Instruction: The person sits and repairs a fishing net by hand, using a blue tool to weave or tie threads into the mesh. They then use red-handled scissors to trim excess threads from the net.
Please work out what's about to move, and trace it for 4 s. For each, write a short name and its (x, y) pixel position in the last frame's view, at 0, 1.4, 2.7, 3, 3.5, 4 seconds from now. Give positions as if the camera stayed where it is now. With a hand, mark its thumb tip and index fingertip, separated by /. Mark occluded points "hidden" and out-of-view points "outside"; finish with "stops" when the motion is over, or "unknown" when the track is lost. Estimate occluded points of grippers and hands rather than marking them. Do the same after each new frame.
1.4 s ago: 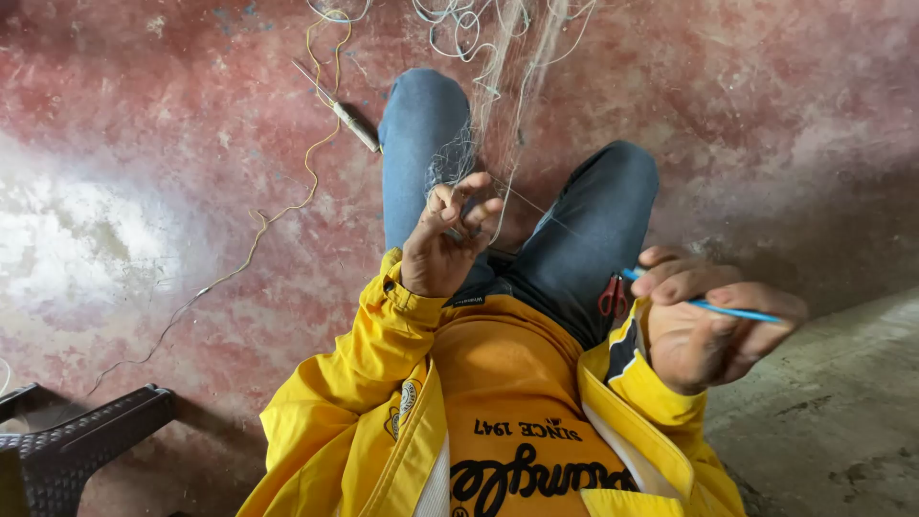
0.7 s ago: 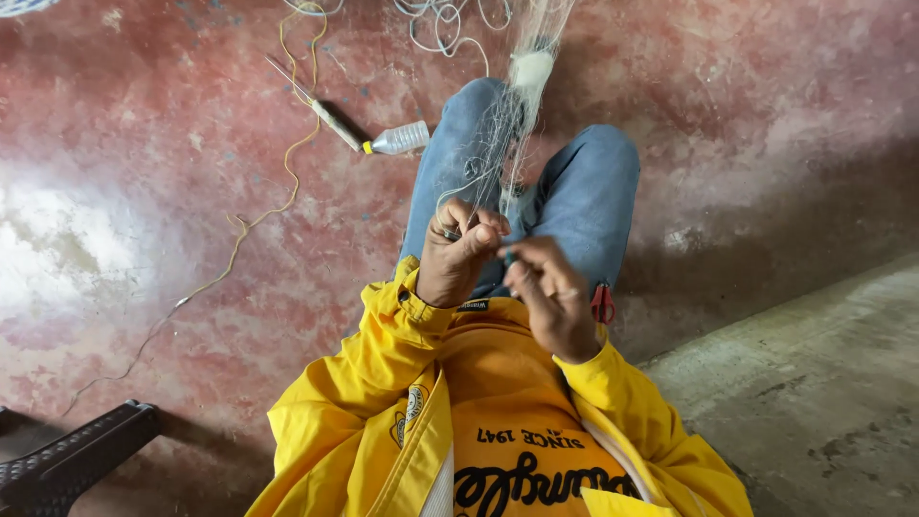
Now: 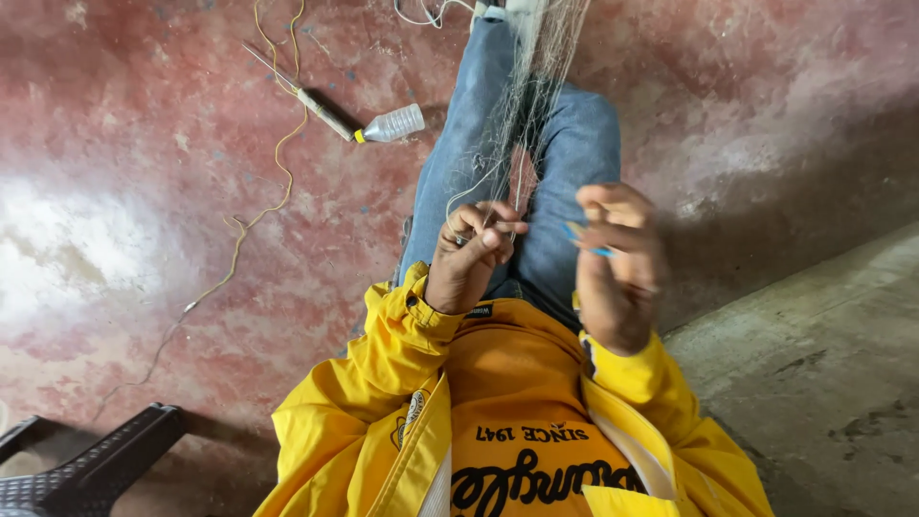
blue netting needle: (590, 240) (614, 256) (571, 241) (559, 204) (524, 442) (545, 207)
white fishing net: (523, 112) (504, 119) (511, 113) (507, 111) (516, 112) (518, 113)
left hand: (496, 233)/(482, 241) (471, 206)/(460, 217) (447, 197)/(449, 216) (465, 196)/(460, 223) (513, 224)/(474, 222) (505, 240)/(471, 232)
right hand: (595, 241)/(581, 241) (580, 257)/(564, 254) (538, 250)/(519, 235) (531, 202)/(511, 193) (536, 446)/(511, 453) (530, 206)/(529, 189)

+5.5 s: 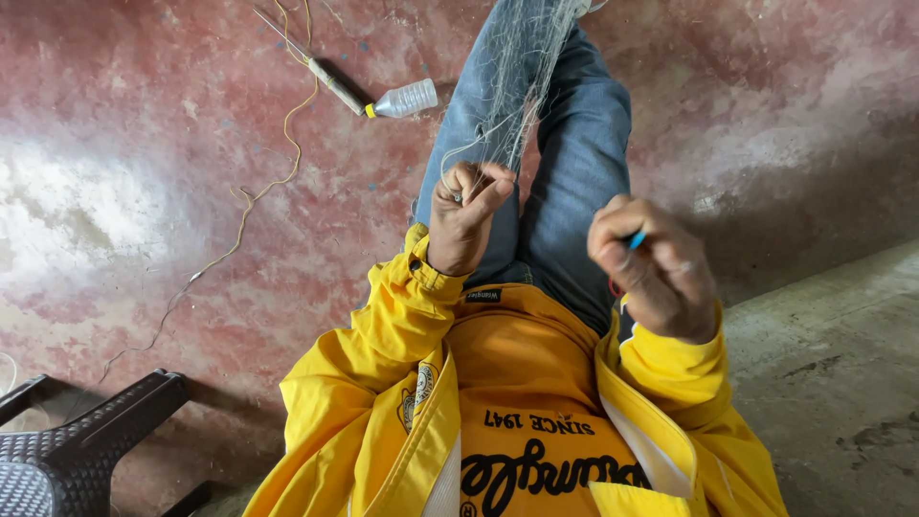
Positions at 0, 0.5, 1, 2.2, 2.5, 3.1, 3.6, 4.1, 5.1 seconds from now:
blue netting needle: (633, 240) (536, 186) (531, 178) (556, 180) (546, 174) (686, 230) (594, 231) (528, 295) (554, 284)
white fishing net: (517, 86) (520, 78) (519, 78) (534, 72) (535, 71) (525, 78) (514, 81) (515, 86) (483, 89)
left hand: (510, 185)/(467, 207) (473, 156)/(465, 199) (483, 154)/(474, 194) (511, 162)/(490, 204) (511, 163)/(490, 203) (495, 164)/(477, 202) (486, 162)/(476, 202) (512, 176)/(465, 204) (424, 214)/(417, 214)
right hand: (597, 250)/(584, 254) (530, 191)/(516, 161) (520, 173)/(514, 161) (546, 179)/(533, 174) (542, 169)/(530, 164) (710, 281)/(655, 238) (567, 229)/(561, 224) (496, 272)/(483, 264) (514, 278)/(501, 258)

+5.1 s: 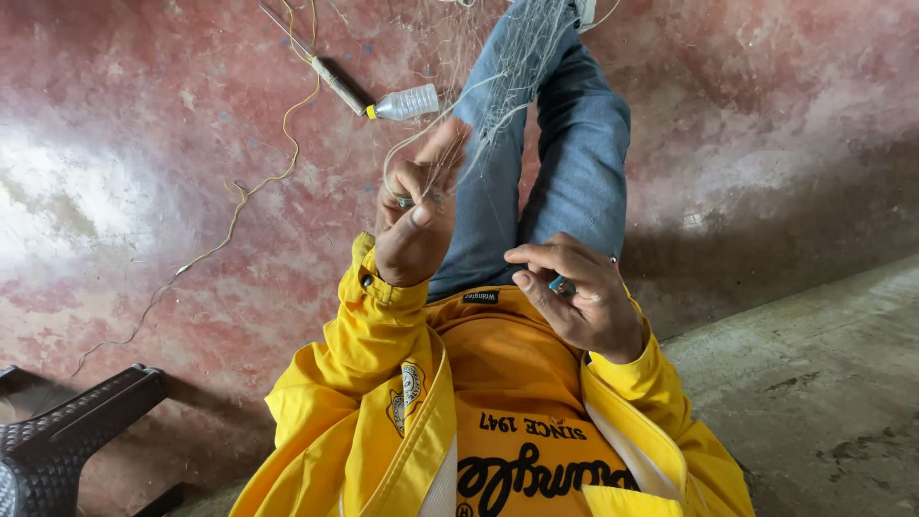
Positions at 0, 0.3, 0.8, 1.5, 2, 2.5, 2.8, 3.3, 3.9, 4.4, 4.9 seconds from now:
blue netting needle: (559, 283) (561, 277) (567, 275) (542, 299) (544, 298) (573, 256) (566, 234) (560, 221) (524, 235) (481, 392) (565, 288)
white fishing net: (497, 89) (504, 96) (508, 98) (511, 91) (520, 94) (521, 97) (529, 94) (532, 91) (540, 96) (543, 96) (530, 94)
left hand: (432, 210)/(424, 210) (444, 223)/(446, 211) (458, 223)/(455, 214) (455, 240)/(457, 227) (463, 230)/(462, 226) (466, 215)/(465, 217) (475, 219)/(474, 223) (478, 212)/(474, 217) (452, 214)/(498, 216) (522, 228)/(493, 219) (501, 194)/(478, 210)
right hand: (519, 276)/(507, 256) (524, 269)/(510, 247) (527, 267)/(515, 250) (498, 295)/(486, 275) (504, 295)/(492, 275) (572, 266)/(550, 213) (553, 226)/(547, 210) (561, 208)/(561, 202) (499, 277)/(487, 263) (485, 395)/(454, 388) (550, 298)/(539, 294)

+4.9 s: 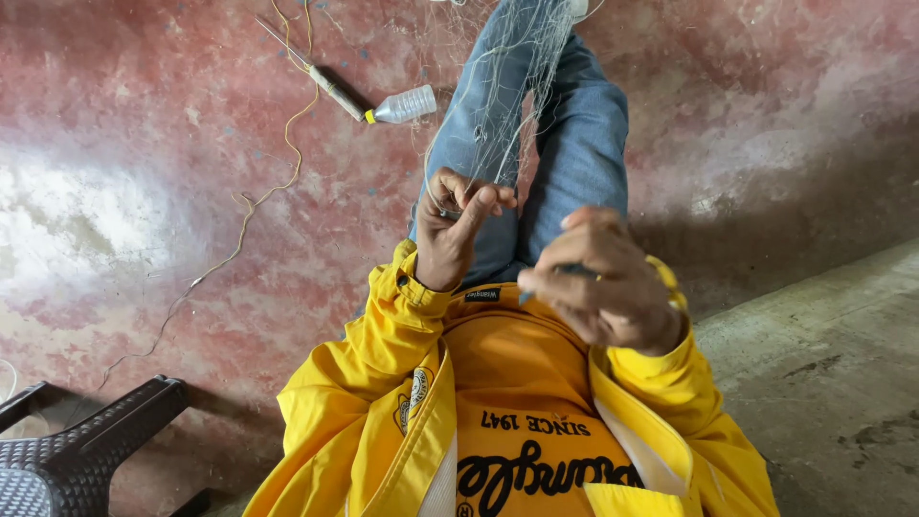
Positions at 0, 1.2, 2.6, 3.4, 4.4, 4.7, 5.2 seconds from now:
blue netting needle: (553, 281) (488, 277) (546, 214) (545, 203) (605, 399) (579, 209) (540, 196)
white fishing net: (511, 89) (518, 88) (511, 89) (532, 91) (517, 89) (513, 84) (525, 89)
left hand: (489, 191)/(467, 208) (506, 193)/(485, 203) (495, 234)/(466, 199) (494, 197)/(500, 205) (533, 215)/(488, 204) (472, 173)/(469, 201) (492, 178)/(487, 201)
right hand: (539, 292)/(527, 289) (466, 316)/(453, 318) (547, 224)/(529, 206) (519, 220)/(506, 212) (581, 426)/(593, 422) (551, 204)/(535, 200) (529, 198)/(515, 176)

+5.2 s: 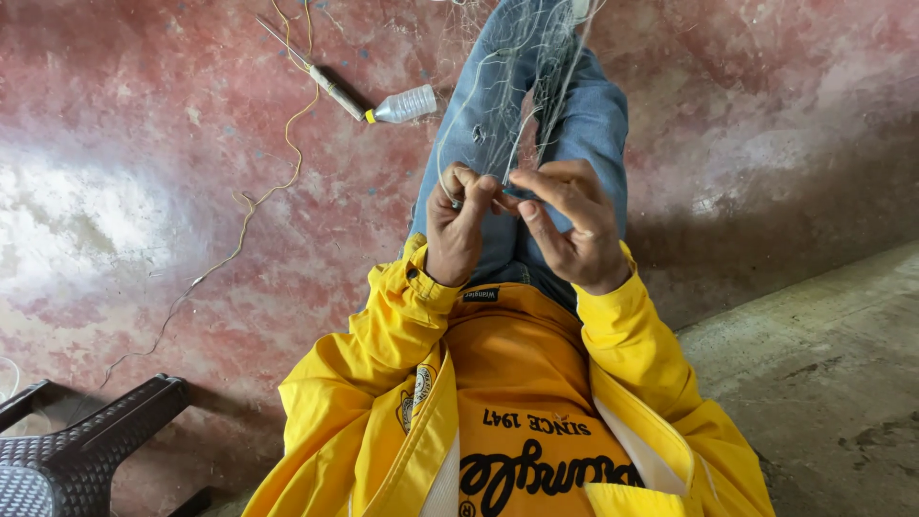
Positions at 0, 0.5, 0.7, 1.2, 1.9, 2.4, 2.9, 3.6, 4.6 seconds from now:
blue netting needle: (538, 197) (596, 233) (563, 200) (528, 203) (499, 399) (502, 348) (507, 319) (544, 238) (559, 224)
white fishing net: (524, 89) (515, 90) (525, 85) (533, 87) (512, 86) (518, 82) (511, 93) (519, 107) (517, 104)
left hand: (491, 178)/(486, 201) (491, 177)/(484, 204) (494, 183)/(484, 211) (511, 190)/(496, 209) (511, 172)/(466, 199) (465, 153)/(467, 179) (430, 165)/(449, 163) (497, 216)/(502, 194) (473, 222)/(477, 222)
right hand: (528, 199)/(514, 176) (565, 241)/(550, 234) (549, 200)/(540, 195) (525, 231)/(515, 219) (502, 401)/(480, 404) (501, 344)/(484, 350) (511, 313)/(496, 315) (516, 244)/(516, 221) (543, 212)/(522, 197)

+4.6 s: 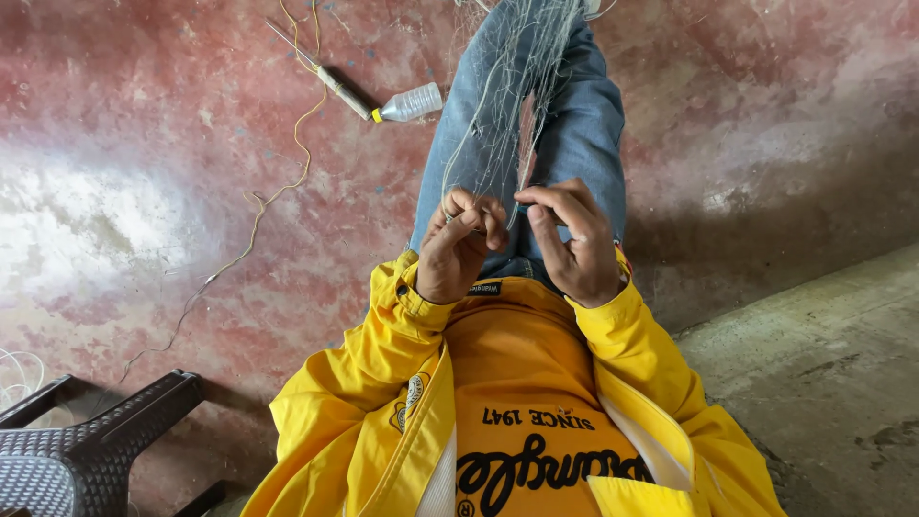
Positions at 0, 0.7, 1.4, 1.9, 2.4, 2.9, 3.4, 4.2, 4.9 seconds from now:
blue netting needle: (554, 215) (496, 291) (569, 279) (530, 202) (525, 234) (562, 209) (625, 201) (686, 192) (685, 242)
white fishing net: (513, 98) (516, 98) (503, 92) (506, 91) (503, 91) (498, 88) (494, 89) (499, 91) (502, 95)
left hand: (471, 216)/(475, 216) (476, 224)/(476, 226) (479, 195)/(459, 218) (474, 185)/(457, 211) (474, 192)/(452, 210) (468, 186)/(442, 205) (463, 179)/(437, 201) (471, 183)/(442, 203) (478, 190)/(459, 208)
right hand: (539, 204)/(517, 190) (488, 308)/(468, 296) (528, 298)/(527, 307) (501, 206)/(490, 191) (534, 241)/(504, 229) (600, 237)/(583, 228) (665, 213)/(645, 204) (728, 200)/(714, 187) (716, 264)/(691, 260)

